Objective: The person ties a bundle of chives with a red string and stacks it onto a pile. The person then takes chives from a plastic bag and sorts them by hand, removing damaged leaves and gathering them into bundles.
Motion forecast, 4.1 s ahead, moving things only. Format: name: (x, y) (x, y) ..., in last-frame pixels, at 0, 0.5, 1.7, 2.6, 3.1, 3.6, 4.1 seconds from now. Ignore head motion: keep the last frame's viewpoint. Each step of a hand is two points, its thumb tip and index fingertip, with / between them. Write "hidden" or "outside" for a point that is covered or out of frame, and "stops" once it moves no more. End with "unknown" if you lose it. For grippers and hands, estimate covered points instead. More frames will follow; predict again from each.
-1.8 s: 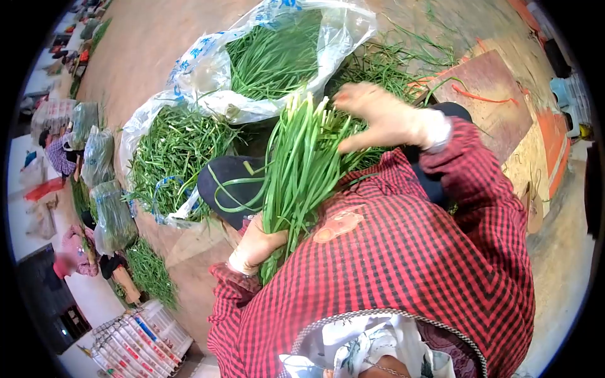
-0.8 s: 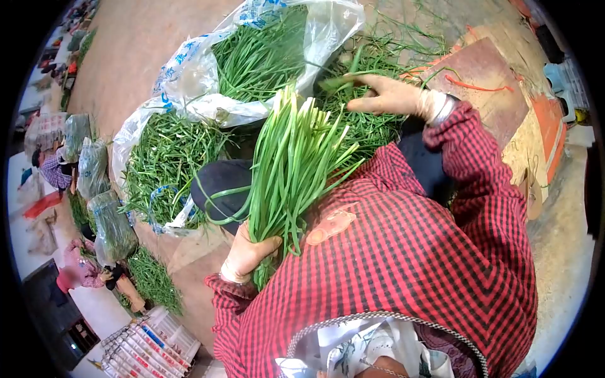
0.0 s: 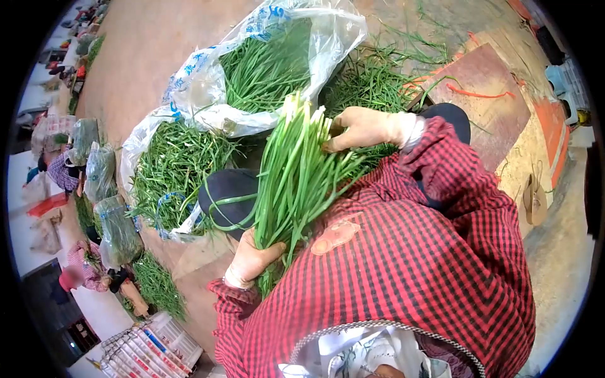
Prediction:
bunch of green chives: (293, 180) (298, 181) (284, 190) (297, 194) (301, 206) (303, 205) (300, 198)
left hand: (284, 244)/(283, 229) (284, 248)/(284, 230) (277, 249)/(275, 231) (262, 245)/(268, 200) (262, 250)/(276, 208) (265, 248)/(275, 213) (267, 247)/(267, 210)
right hand: (327, 147)/(333, 140) (350, 124)/(334, 92) (364, 87)/(362, 91) (310, 169)/(318, 138) (319, 159)/(326, 151) (364, 113)/(381, 97) (351, 91)/(354, 95)

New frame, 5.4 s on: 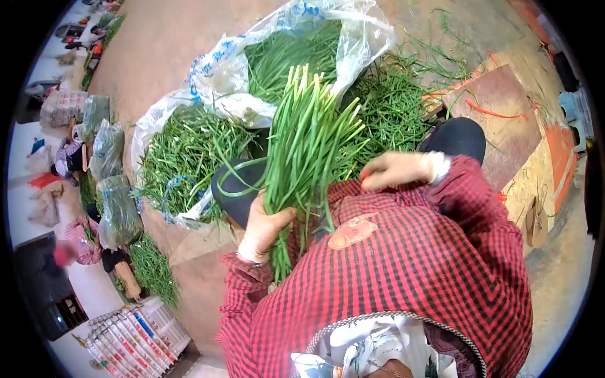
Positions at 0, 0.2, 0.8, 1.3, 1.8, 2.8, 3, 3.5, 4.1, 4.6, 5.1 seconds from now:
bunch of green chives: (301, 156) (332, 128) (428, 81) (425, 100) (412, 111) (407, 115) (403, 113) (408, 119) (361, 125) (346, 145) (371, 157)
left hand: (295, 210)/(290, 190) (320, 189)/(309, 160) (364, 122)/(364, 101) (263, 84)/(277, 79) (358, 96)/(323, 35) (337, 109)/(320, 83) (357, 112)/(349, 97) (229, 89)/(228, 80) (329, 117)/(334, 85) (335, 101)/(336, 78) (353, 112)/(365, 80)
right hand: (365, 187)/(366, 179) (356, 153)/(330, 158) (431, 91)/(397, 73) (440, 122)/(396, 99) (434, 137)/(382, 114) (417, 138)/(385, 125) (410, 138)/(383, 121) (415, 148)/(392, 127) (366, 159)/(379, 96) (356, 184)/(357, 115) (315, 65)/(331, 70)

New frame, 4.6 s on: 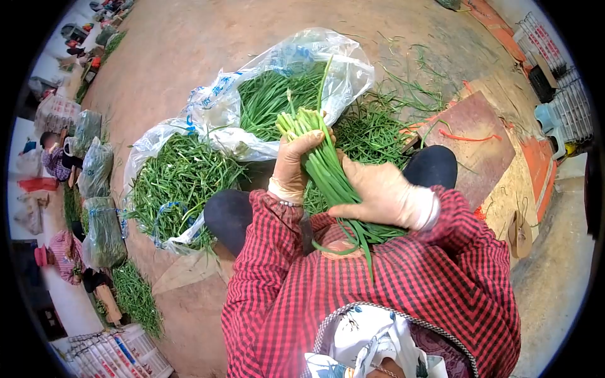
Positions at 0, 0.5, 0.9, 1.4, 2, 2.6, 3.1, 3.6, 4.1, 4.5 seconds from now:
bunch of green chives: (331, 175) (352, 183) (345, 183) (338, 181) (353, 201) (231, 127) (372, 96) (469, 124) (507, 138) (531, 154)
left hand: (322, 136)/(322, 116) (337, 145)/(347, 118) (327, 151)/(353, 116) (318, 153)/(346, 107) (320, 140)/(331, 112) (130, 89)/(132, 74) (366, 24)/outside (359, 164)/(356, 156) (418, 142)/(419, 147) (391, 136)/(392, 138)
right hand: (340, 209)/(340, 148) (308, 105)/(320, 110) (303, 82)/(306, 85) (377, 22)/(372, 5) (298, 176)/(268, 120) (382, 144)/(383, 130) (340, 122)/(338, 43) (515, 96)/(504, 86) (544, 121)/(541, 117) (529, 124)/(524, 119)

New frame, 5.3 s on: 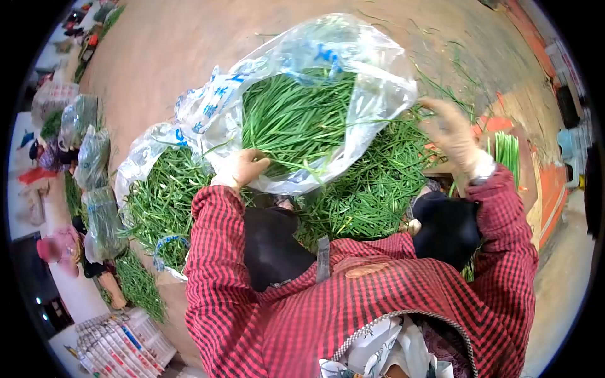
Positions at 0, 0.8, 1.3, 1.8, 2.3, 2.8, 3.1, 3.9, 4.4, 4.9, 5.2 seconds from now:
bunch of green chives: hidden hidden hidden (274, 137) (255, 116) (236, 117) (232, 110) (231, 116) (239, 110) (243, 91) (250, 80)
clear plastic bag with blue print, holding long chives: (298, 109) (270, 112) (256, 113) (242, 119) (234, 113) (219, 113) stops
left hand: (266, 162)/(261, 158) (241, 168)/(213, 147) (231, 148)/(217, 139) (222, 147)/(205, 146) (202, 135)/(214, 123) (205, 136)/(217, 122) (204, 128)/(214, 116) (197, 126)/(214, 114) (239, 120)/(218, 98) (233, 121)/(222, 106) (238, 133)/(226, 118)
right hand: (426, 124)/(425, 103) (248, 151)/(254, 125) (263, 140)/(257, 126) (263, 142)/(269, 134) (260, 120)/(258, 91) (242, 148)/(225, 112) (233, 128)/(225, 104) (222, 140)/(219, 115) (221, 126)/(224, 114) (229, 91)/(227, 78) (237, 56)/(238, 46)

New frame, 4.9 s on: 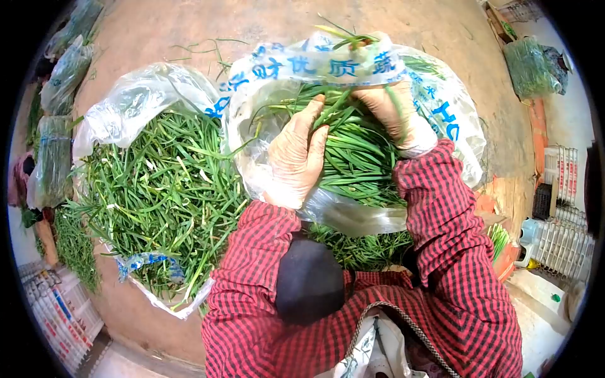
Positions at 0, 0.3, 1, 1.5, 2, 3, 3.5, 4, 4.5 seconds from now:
bunch of green chives: (359, 99) (384, 96) (372, 114) (417, 112) (554, 142) (449, 288) (413, 252) (414, 264) (437, 262)
clear plastic bag with blue print, holding long chives: (352, 132) (352, 132) (368, 138) (359, 128) stops
left hand: (323, 130)/(320, 100) (304, 141)/(298, 113) (304, 85)/(313, 89) (356, 144)/(350, 114) (334, 140)/(325, 121) (443, 272)/(452, 265) (438, 267)/(447, 268) (457, 311)/(461, 306) (421, 261)/(435, 278)
right hand: (341, 86)/(344, 66) (395, 57)/(393, 42) (344, 140)/(327, 84) (443, 86)/(446, 71) unknown

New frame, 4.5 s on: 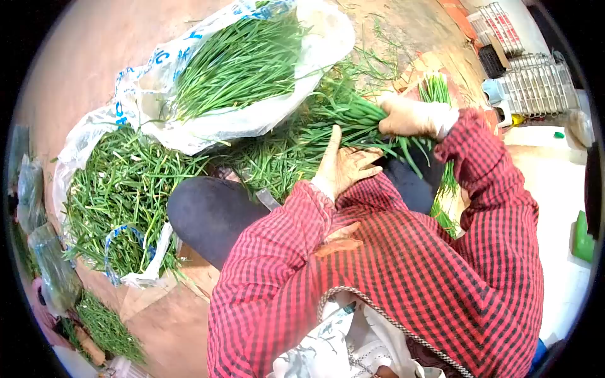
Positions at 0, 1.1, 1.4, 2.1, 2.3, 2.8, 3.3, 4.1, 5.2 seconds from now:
bunch of green chives: (354, 121) (331, 166) (297, 197) (289, 219) (306, 219) (275, 208) (278, 203) (287, 207) (303, 210)
left hand: (333, 126)/(372, 142) (343, 222)/(331, 188) (307, 260)/(291, 222) (308, 275)/(295, 243) (311, 285)/(302, 251) (294, 273)/(285, 249) (296, 274)/(287, 251) (306, 271)/(297, 247) (306, 280)/(293, 246)
right hand: (383, 128)/(376, 120) (331, 95)/(336, 86) (336, 84)/(332, 83) (311, 204)/(295, 189) (328, 130)/(316, 127) (362, 151)/(348, 129) (351, 110)/(344, 105) (328, 156)/(321, 140) (337, 153)/(337, 147)

